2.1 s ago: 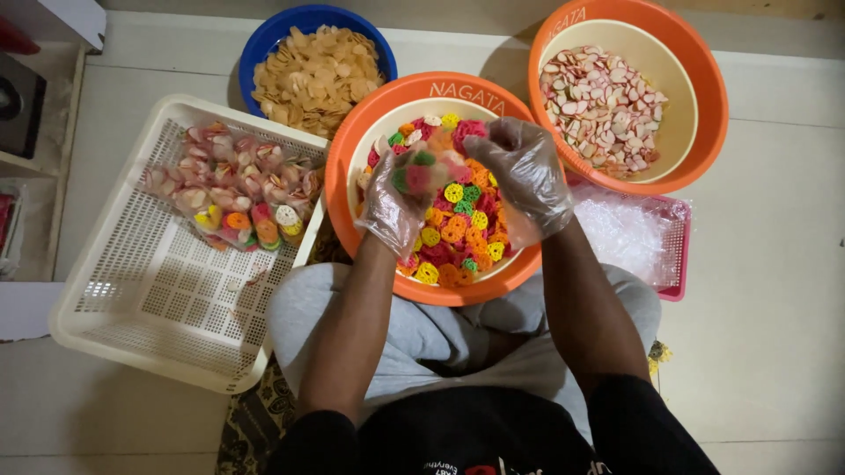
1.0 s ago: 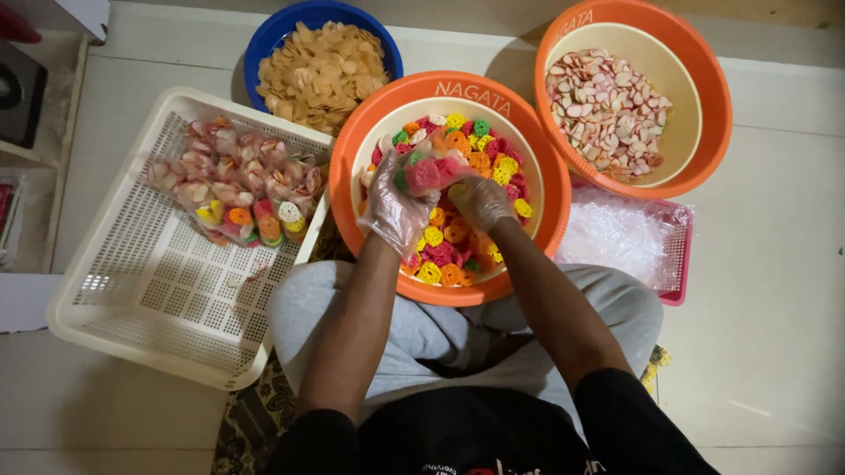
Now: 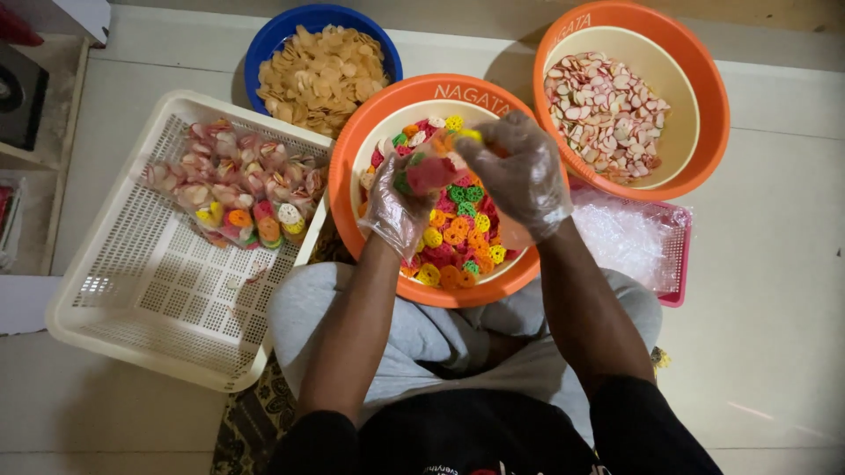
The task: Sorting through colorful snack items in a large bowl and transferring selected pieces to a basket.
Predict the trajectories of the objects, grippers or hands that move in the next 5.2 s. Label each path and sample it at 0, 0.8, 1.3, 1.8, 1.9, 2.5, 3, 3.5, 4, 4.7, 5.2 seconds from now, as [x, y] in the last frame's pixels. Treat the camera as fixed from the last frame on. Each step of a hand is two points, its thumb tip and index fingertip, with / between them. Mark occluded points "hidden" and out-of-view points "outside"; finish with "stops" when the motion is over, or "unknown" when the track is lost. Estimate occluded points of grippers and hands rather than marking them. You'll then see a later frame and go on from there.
clear plastic bag of colorful crackers: [428, 173] [429, 175] [429, 173] [466, 168] [471, 168] [478, 173] [445, 164] [343, 164] [130, 205] [156, 207] [158, 206]
yellow flower cracker: [469, 136] [437, 153] [435, 150] [470, 158] [468, 156] [460, 150] [453, 145] [347, 141] [128, 184] [154, 195] [155, 198]
left hand: [394, 146]/[413, 156] [405, 148]/[420, 158] [409, 151]/[424, 160] [478, 162]/[471, 144] [483, 165]/[475, 148] [477, 159]/[475, 153] [465, 187]/[419, 147] [341, 179]/[330, 167] [136, 221]/[120, 211] [156, 217]/[158, 212] [151, 209]/[144, 212]
right hand: [459, 142]/[466, 144] [444, 152]/[439, 150] [450, 162]/[453, 167] [488, 165]/[500, 175] [491, 162]/[506, 175] [473, 178]/[491, 143] [469, 157]/[469, 147] [352, 160]/[353, 154] [150, 202]/[152, 198] [171, 211]/[173, 212] [174, 197]/[174, 195]

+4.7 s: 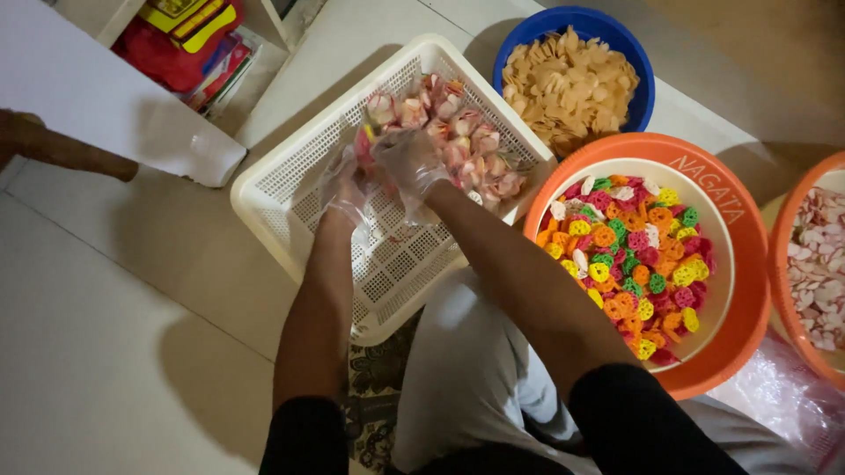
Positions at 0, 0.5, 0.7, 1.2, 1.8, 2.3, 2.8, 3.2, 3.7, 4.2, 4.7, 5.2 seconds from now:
small clear plastic bag: hidden hidden hidden hidden hidden hidden hidden hidden outside outside [843, 367] [776, 311]
left hand: [355, 152]/[355, 147] [362, 147]/[348, 143] [357, 145]/[338, 139] [340, 148]/[310, 138] [575, 183]/[545, 139] [736, 325]/[729, 281] [773, 419]/[772, 390] [772, 414]/[785, 397] [759, 414]/[766, 411] [764, 409]/[767, 389] [780, 349]/[770, 309] [716, 259]/[712, 265]
right hand: [381, 159]/[378, 159] [388, 147]/[387, 143] [399, 142]/[397, 135] [473, 147]/[468, 141] [698, 271]/[700, 261] [817, 407]/[821, 396] [803, 438]/[805, 426] outside outside outside outside outside

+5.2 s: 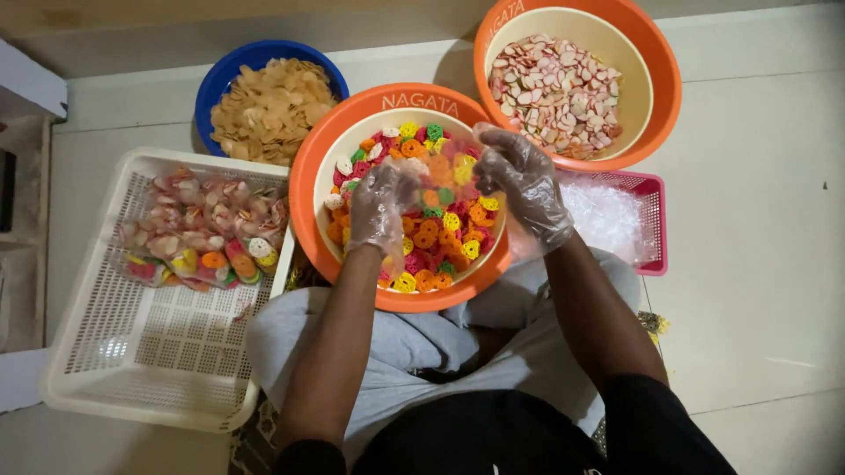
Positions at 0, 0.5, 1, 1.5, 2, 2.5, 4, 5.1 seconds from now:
small clear plastic bag: [441, 172] [430, 181] [430, 182] [430, 190] [424, 182] [422, 183] [411, 204] [414, 192]
left hand: [391, 165]/[394, 170] [381, 174]/[389, 180] [377, 175]/[391, 185] [377, 179]/[394, 183] [368, 173]/[395, 173] [371, 173]/[389, 174] [393, 192]/[385, 178] [377, 179]/[391, 186]
right hand: [485, 154]/[486, 133] [465, 175]/[465, 152] [461, 182]/[462, 153] [460, 183]/[451, 186] [457, 195]/[451, 189] [463, 172]/[465, 157] [424, 224]/[405, 197] [436, 212]/[434, 186]

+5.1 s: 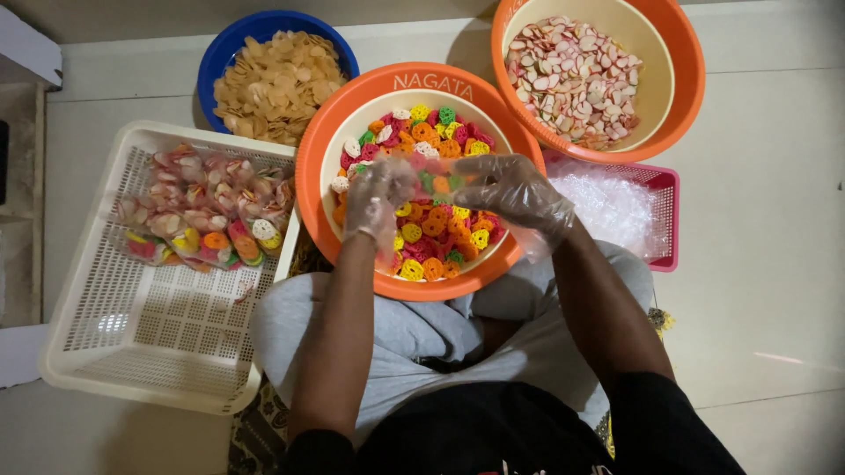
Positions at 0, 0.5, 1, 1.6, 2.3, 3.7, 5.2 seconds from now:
small clear plastic bag: [428, 178] [415, 184] [397, 173] [393, 176] [396, 172] [406, 191] [410, 193]
orange flower cracker: hidden hidden hidden hidden [456, 161] [406, 203] [407, 203]
left hand: [390, 162]/[403, 171] [380, 168]/[390, 171] [366, 166]/[369, 177] [367, 165]/[371, 177] [358, 168]/[373, 178] [401, 166]/[405, 177] [384, 170]/[400, 179]
right hand: [451, 200]/[449, 173] [419, 203]/[417, 180] [463, 139]/[451, 143] [409, 215]/[432, 219] [452, 176]/[456, 156] [428, 166]/[413, 142] [418, 193]/[416, 165]

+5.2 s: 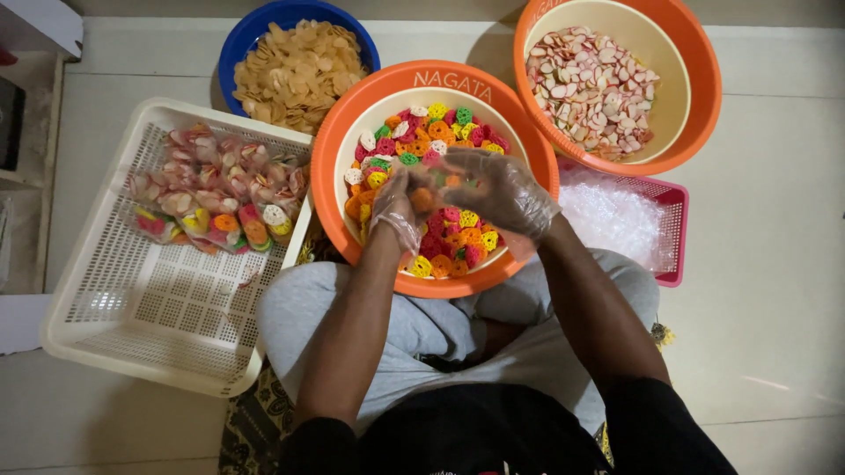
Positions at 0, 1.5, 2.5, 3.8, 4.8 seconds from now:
small clear plastic bag: [428, 189] [398, 161] [414, 169] [417, 177] [386, 162]
orange flower cracker: [422, 199] [393, 180] [404, 183] [415, 194] [387, 181]
small stack of green and yellow crackers: hidden hidden [458, 160] [409, 178] [373, 167]
left hand: [401, 165]/[417, 175] [367, 143]/[383, 151] [372, 154]/[395, 158] [389, 144]/[422, 151] [345, 141]/[369, 149]
right hand: [438, 189]/[437, 161] [396, 200]/[403, 181] [464, 152]/[474, 149] [470, 127]/[478, 113] [416, 217]/[427, 210]

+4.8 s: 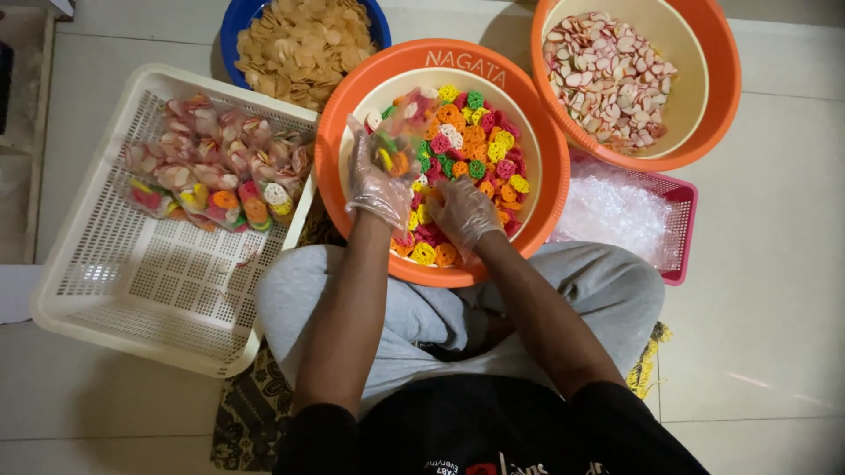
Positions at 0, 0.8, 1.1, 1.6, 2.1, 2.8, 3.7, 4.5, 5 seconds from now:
small clear plastic bag: [399, 144] [409, 151] [423, 157] [428, 162] [429, 164] [438, 172] [339, 104] [367, 115] [384, 124]
small stack of green and yellow crackers: [385, 149] [393, 156] [407, 163] [416, 167] [417, 160] hidden [326, 110] [353, 116] [365, 129]
orange flower cracker: hidden [465, 182] [509, 138] [465, 139] hidden hidden [336, 88] [363, 103] [377, 116]
left hand: [358, 119]/[381, 130] [379, 125]/[401, 130] [395, 136]/[406, 143] [409, 136]/[417, 145] [401, 144]/[415, 141] [435, 140]/[436, 141] [311, 77]/[327, 87] [341, 83]/[355, 93] [351, 106]/[360, 115]
right hand: [424, 203]/[436, 196] [442, 194]/[454, 183] [491, 141]/[504, 124] [459, 144]/[463, 129] [468, 156]/[471, 154] [454, 158]/[461, 159] [454, 99]/[453, 92] [428, 96]/[439, 100] [444, 66]/[451, 60]

